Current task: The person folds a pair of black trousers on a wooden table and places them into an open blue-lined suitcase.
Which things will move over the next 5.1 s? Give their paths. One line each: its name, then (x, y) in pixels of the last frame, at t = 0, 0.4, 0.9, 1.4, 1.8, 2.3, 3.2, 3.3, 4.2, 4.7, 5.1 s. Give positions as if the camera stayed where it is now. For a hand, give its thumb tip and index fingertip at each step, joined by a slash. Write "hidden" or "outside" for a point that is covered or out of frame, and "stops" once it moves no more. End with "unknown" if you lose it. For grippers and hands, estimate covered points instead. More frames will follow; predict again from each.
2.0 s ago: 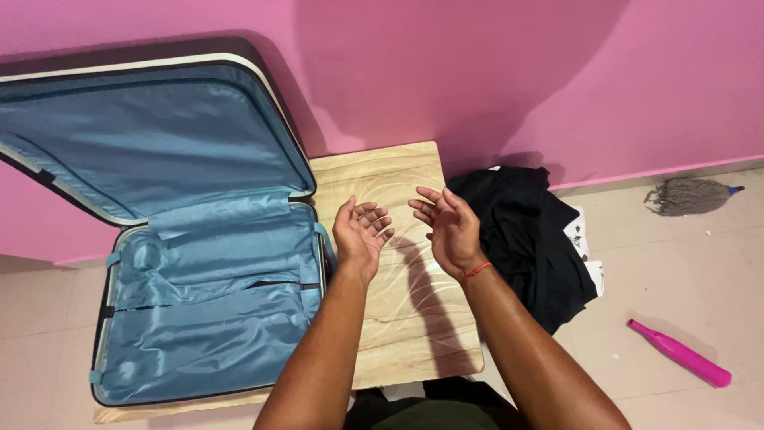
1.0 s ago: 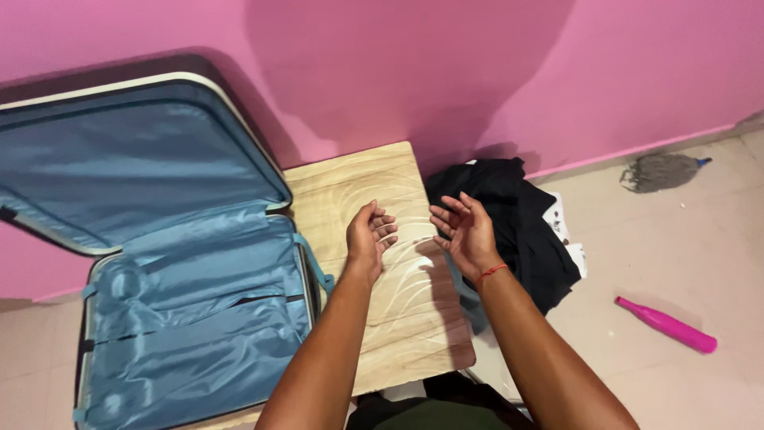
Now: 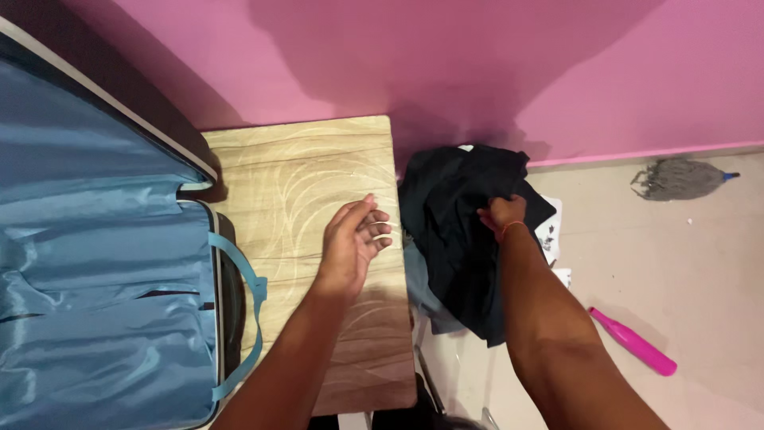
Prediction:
black trousers: (480, 233) (483, 230) (505, 352) outside outside hidden hidden hidden hidden outside outside
left hand: (366, 201)/(373, 205) (354, 212)/(356, 216) (339, 228)/(353, 223) (40, 300)/(164, 242) outside outside unknown
right hand: (490, 199)/(509, 193) (485, 204)/(482, 210) (600, 318)/(584, 294) outside outside unknown

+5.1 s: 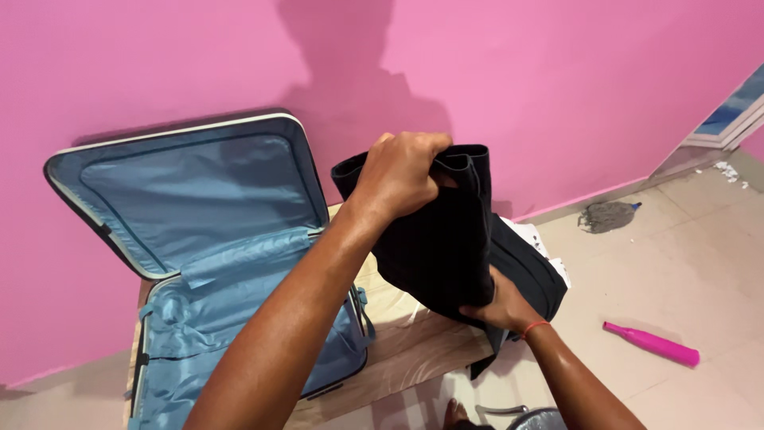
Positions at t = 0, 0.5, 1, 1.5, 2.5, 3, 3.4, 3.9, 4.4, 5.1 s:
black trousers: (439, 251) (501, 158) (435, 235) (396, 298) (390, 308) (388, 303) (380, 307) (385, 290) (384, 315) (383, 310)
left hand: (436, 173)/(442, 163) (421, 64)/(430, 48) (249, 307)/(254, 287) (288, 326)/(269, 340) (267, 344)/(271, 357) (242, 365)/(248, 373) (279, 367)/(275, 390) (247, 347)/(235, 333) (244, 357)/(243, 366) (275, 341)/(272, 351)
right hand: (463, 307)/(471, 260) (546, 171)/(549, 162) (488, 246)/(465, 221) (456, 298)/(472, 286) (478, 291)/(491, 313) (480, 245)/(471, 251) (464, 262)/(456, 267) (510, 228)/(506, 225) (500, 269)/(495, 276) (478, 257)/(476, 260)

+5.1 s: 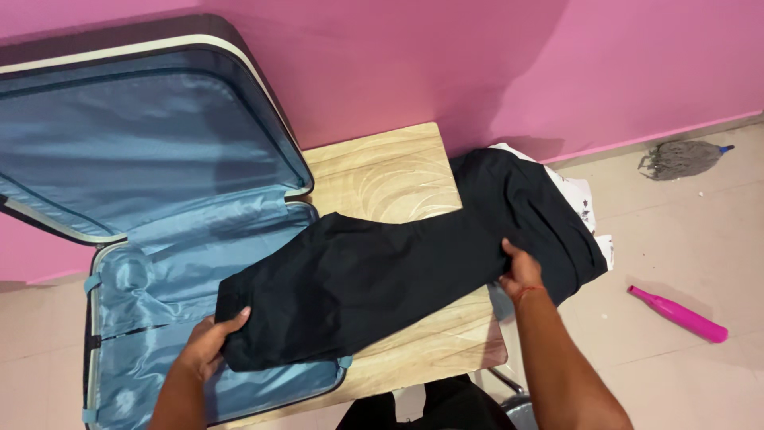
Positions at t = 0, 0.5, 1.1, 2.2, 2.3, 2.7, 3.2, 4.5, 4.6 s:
black trousers: (380, 277) (379, 279) (368, 255) (386, 258) (387, 255) (383, 261) (397, 260) (369, 265) (367, 265)
left hand: (245, 312)/(246, 316) (227, 329)/(234, 318) (209, 290)/(168, 287) (416, 285)/(387, 211) (408, 289)/(385, 212) (406, 290)/(389, 212) (404, 294)/(390, 213) (423, 244)/(393, 236) (420, 260)/(381, 237)
right hand: (504, 239)/(501, 238) (519, 259)/(515, 258) (509, 267)/(522, 274) (514, 240)/(509, 241) (513, 240)/(508, 236) (502, 235)/(482, 238) (561, 218)/(549, 211) (451, 285)/(454, 244) (465, 273)/(478, 236)

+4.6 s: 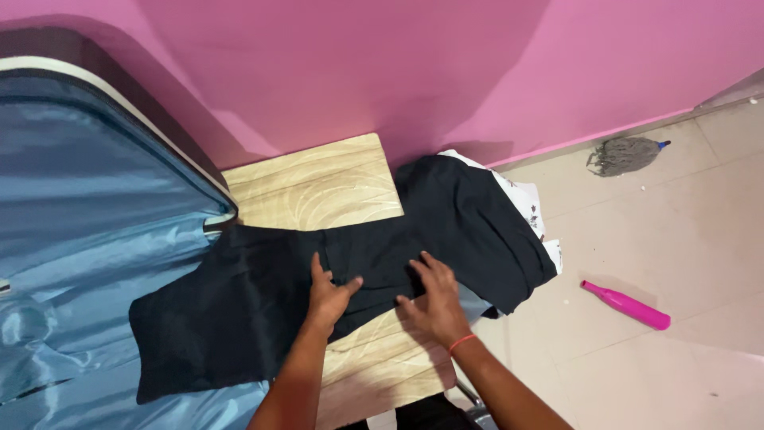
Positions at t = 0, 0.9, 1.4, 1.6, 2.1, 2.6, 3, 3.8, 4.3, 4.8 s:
black trousers: (301, 293) (311, 288) (315, 285) (317, 285) (324, 293) (303, 294) (251, 243) (301, 280) (309, 277) (286, 300)
left hand: (358, 284)/(317, 260) (341, 263)/(340, 253) (350, 228)/(344, 217) (414, 204)/(408, 185) (226, 239)/(221, 234) (208, 328)/(195, 292) (84, 303)/(67, 292) (178, 377)/(146, 365) (192, 358)/(187, 371) (92, 394)/(98, 387)
right hand: (399, 301)/(410, 260) (551, 227)/(504, 225) (491, 219)/(524, 239) (479, 238)/(468, 214) (509, 254)/(521, 241) (436, 270)/(425, 240) (484, 213)/(478, 194) (463, 284)/(458, 284) (423, 227)/(419, 250) (440, 272)/(441, 286)

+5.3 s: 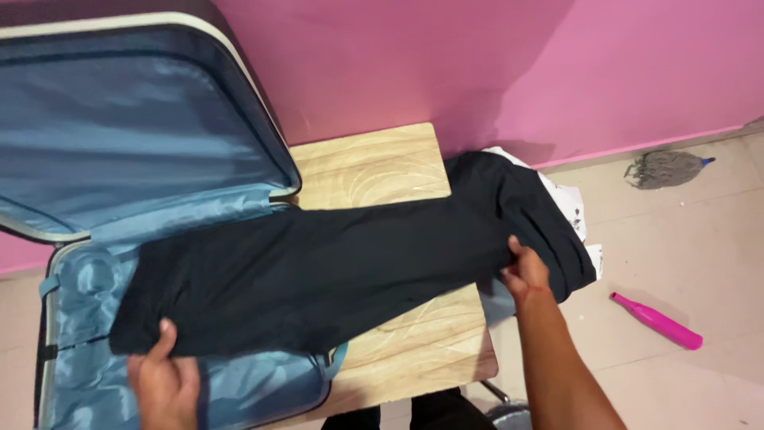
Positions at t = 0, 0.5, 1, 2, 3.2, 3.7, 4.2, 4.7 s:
black trousers: (328, 275) (338, 290) (331, 288) (324, 290) (325, 283) (326, 290) (327, 297) (336, 295)
left hand: (171, 328)/(150, 311) (172, 321)/(186, 313) (158, 325)/(159, 324) (205, 303)/(205, 318) (166, 295)/(157, 298) (142, 309)/(138, 313) (141, 314)/(130, 317) (130, 313)/(117, 335)
right hand: (508, 239)/(504, 244) (500, 280)/(494, 279) (521, 256)/(536, 248) (413, 232)/(415, 212) (480, 276)/(471, 279) (485, 260)/(484, 273) (477, 283)/(455, 304) (547, 242)/(529, 239)

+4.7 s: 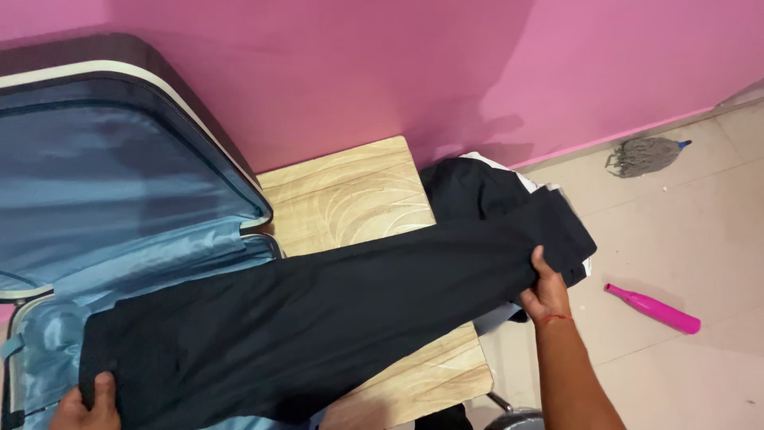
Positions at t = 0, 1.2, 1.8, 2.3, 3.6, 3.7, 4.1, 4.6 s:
black trousers: (328, 325) (356, 310) (333, 311) (309, 325) (318, 324) (316, 324) (310, 320) (329, 323)
left hand: (116, 364)/(105, 389) (471, 298)/(453, 245) (381, 263)/(412, 258) (399, 295)/(370, 267) (410, 314)/(393, 276) (403, 318)/(389, 278) (398, 315)/(385, 280) (243, 294)/(214, 285)
right hand: (536, 246)/(518, 244) (539, 246)/(526, 240) (435, 305)/(431, 274) (442, 310)/(446, 282) (452, 277)/(460, 273) (453, 278)/(466, 272) (461, 286)/(471, 292) (451, 264)/(467, 258)

